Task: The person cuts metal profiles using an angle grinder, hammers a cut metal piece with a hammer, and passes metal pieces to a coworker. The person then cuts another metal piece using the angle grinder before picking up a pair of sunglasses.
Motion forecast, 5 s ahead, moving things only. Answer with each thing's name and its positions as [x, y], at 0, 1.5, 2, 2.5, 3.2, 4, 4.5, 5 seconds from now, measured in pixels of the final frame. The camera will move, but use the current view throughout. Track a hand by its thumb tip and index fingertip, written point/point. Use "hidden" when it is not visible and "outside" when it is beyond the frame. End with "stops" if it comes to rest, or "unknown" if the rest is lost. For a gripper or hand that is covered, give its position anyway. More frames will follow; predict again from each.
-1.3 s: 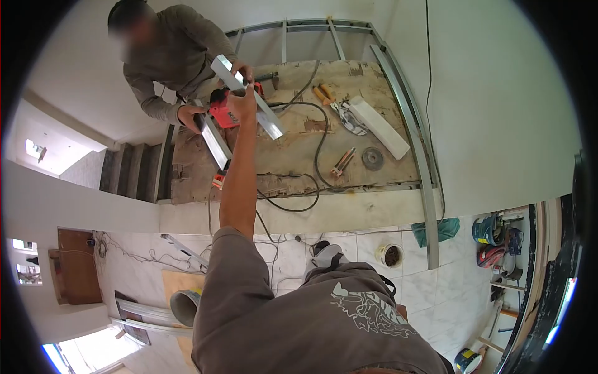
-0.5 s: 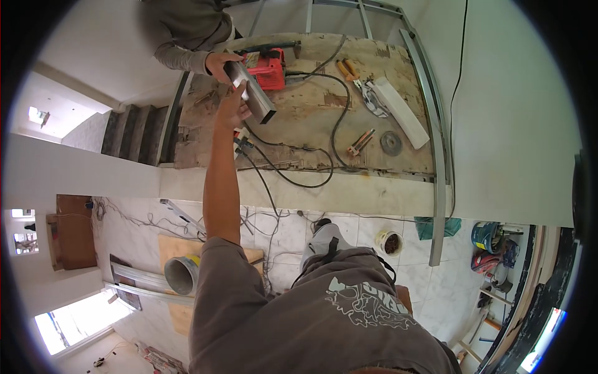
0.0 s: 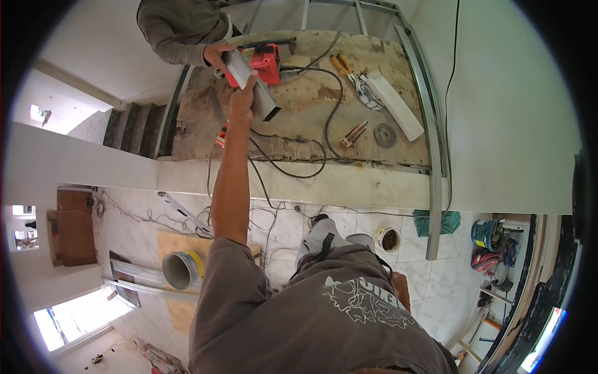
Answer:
short silver metal profile with greenish end: [251, 86] outside outside outside outside outside outside [305, 362]
left hand: [255, 74]/[259, 81] outside outside outside outside outside outside [308, 356]/[308, 360]
right hand: [387, 273]/[386, 276] [348, 298]/[351, 295] [323, 320]/[327, 314] [298, 319]/[301, 314] outside outside outside [278, 342]/[281, 337]

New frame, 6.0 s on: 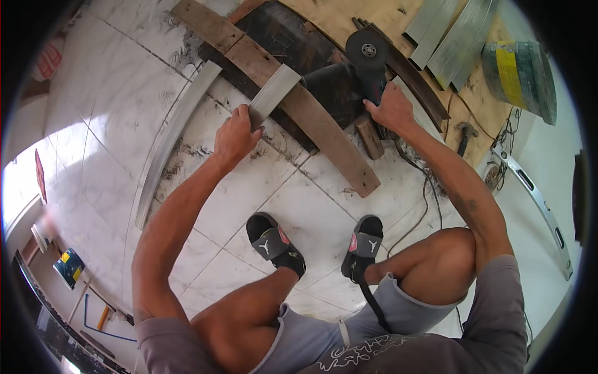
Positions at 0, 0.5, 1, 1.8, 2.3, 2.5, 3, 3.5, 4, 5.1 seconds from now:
short silver metal profile with greenish end: [254, 112] [256, 109] [259, 119] [265, 128] [254, 120] [254, 119] [253, 117] [254, 116] [263, 110] [292, 213]
dark corded angle grinder: [371, 75] [372, 73] [373, 78] [375, 82] [373, 79] [372, 79] [372, 78] [372, 76] [389, 70] [335, 114]
left hand: [260, 129]/[245, 111] [265, 128]/[247, 111] [268, 133]/[250, 110] [270, 137]/[260, 114] [259, 129]/[252, 96] [259, 127]/[252, 96] [258, 128]/[252, 97] [260, 132]/[247, 99] [263, 126]/[253, 98] [282, 138]/[221, 83]
right hand: [366, 103]/[390, 90] [365, 105]/[391, 89] [372, 113]/[396, 98] [377, 120]/[397, 107] [373, 115]/[393, 101] [373, 114]/[393, 101] [371, 114]/[394, 100] [373, 112]/[395, 97] [390, 103]/[404, 97] [375, 200]/[354, 161]

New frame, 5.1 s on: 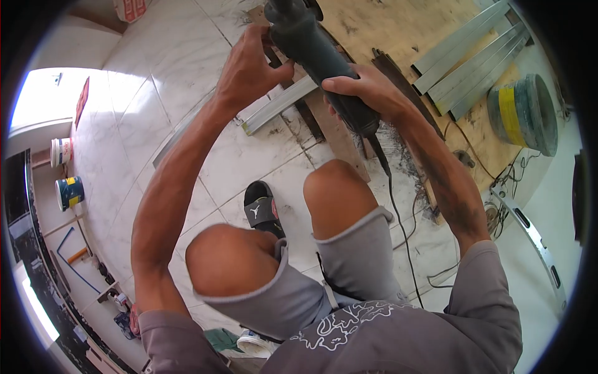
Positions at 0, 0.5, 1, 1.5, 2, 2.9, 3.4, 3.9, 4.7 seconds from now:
short silver metal profile with greenish end: [279, 104] [279, 104] [279, 91] [283, 82] [278, 83] [284, 93] [284, 92] [286, 102] [276, 95]
dark corded angle grinder: [316, 56] [311, 62] [306, 92] [311, 89] [304, 82] [309, 95] stops
left hand: [288, 63]/[270, 32] [278, 67]/[258, 41] [286, 96]/[275, 76] [294, 86]/[285, 66] [288, 82]/[277, 64] [293, 97]/[285, 77] [290, 99]/[281, 76] [282, 109]/[283, 89] [281, 99]/[275, 77]
right hand: [326, 86]/[327, 91] [322, 95]/[323, 92] [310, 116]/[322, 106] [313, 110]/[323, 103] [300, 95]/[318, 92] [311, 115]/[328, 107] [310, 113]/[331, 105] [306, 117]/[326, 109] [305, 115]/[324, 107]

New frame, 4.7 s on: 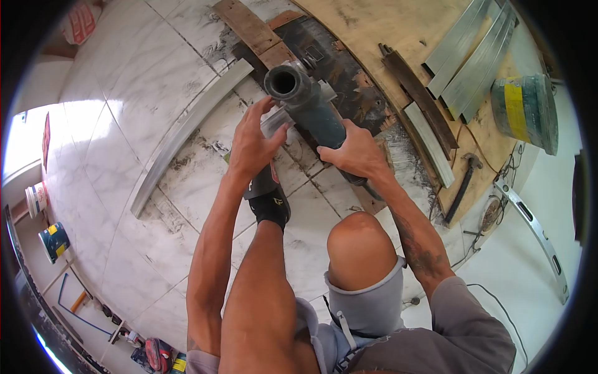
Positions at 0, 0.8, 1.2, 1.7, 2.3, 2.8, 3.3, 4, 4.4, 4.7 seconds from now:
short silver metal profile with greenish end: [274, 122] [294, 115] [291, 114] [295, 115] [277, 129] stops
left hand: [284, 128]/[270, 97] [296, 115]/[285, 89] [297, 120]/[283, 96] [307, 118]/[288, 92] [331, 100]/[318, 93] [332, 101]/[318, 98] stops

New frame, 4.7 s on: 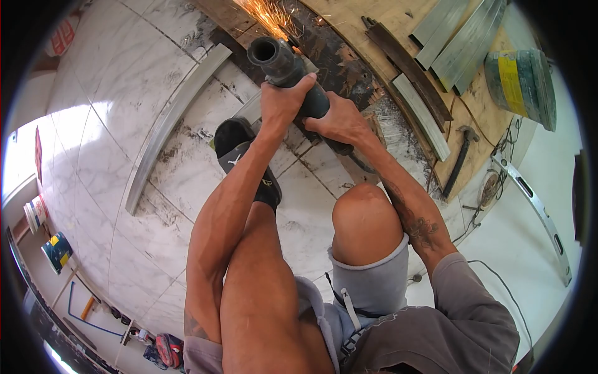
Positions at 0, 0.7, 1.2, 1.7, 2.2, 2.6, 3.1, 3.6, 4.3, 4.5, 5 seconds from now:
dark corded angle grinder: [309, 93] [310, 94] [310, 95] [312, 97] [313, 100] [314, 101] [316, 104] [318, 106] stops
left hand: [313, 77]/[300, 75] [314, 79]/[301, 77] [314, 80]/[301, 77] [315, 81]/[304, 79] [318, 83]/[306, 80] [319, 84]/[302, 85] [323, 87]/[304, 88] [322, 89]/[296, 90] [324, 92]/[306, 91] [327, 91]/[311, 92] [321, 92]/[311, 90]
right hand: [309, 126]/[324, 106] [310, 126]/[325, 109] [311, 126]/[325, 109] [310, 129]/[323, 111] [312, 131]/[325, 115] [314, 132]/[327, 116] [317, 134]/[331, 117] [319, 138]/[331, 117] [321, 141]/[334, 121] stops

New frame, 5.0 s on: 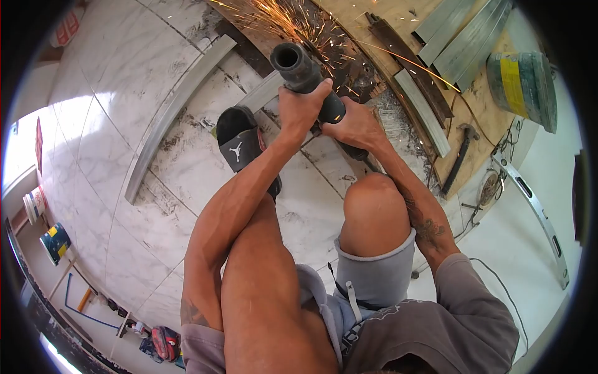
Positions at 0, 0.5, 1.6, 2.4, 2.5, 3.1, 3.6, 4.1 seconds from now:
left hand: [324, 83]/[314, 81] [326, 77]/[317, 77] [330, 83]/[315, 84] [330, 85]/[313, 87] [330, 85]/[314, 85] [331, 85]/[305, 87] stops

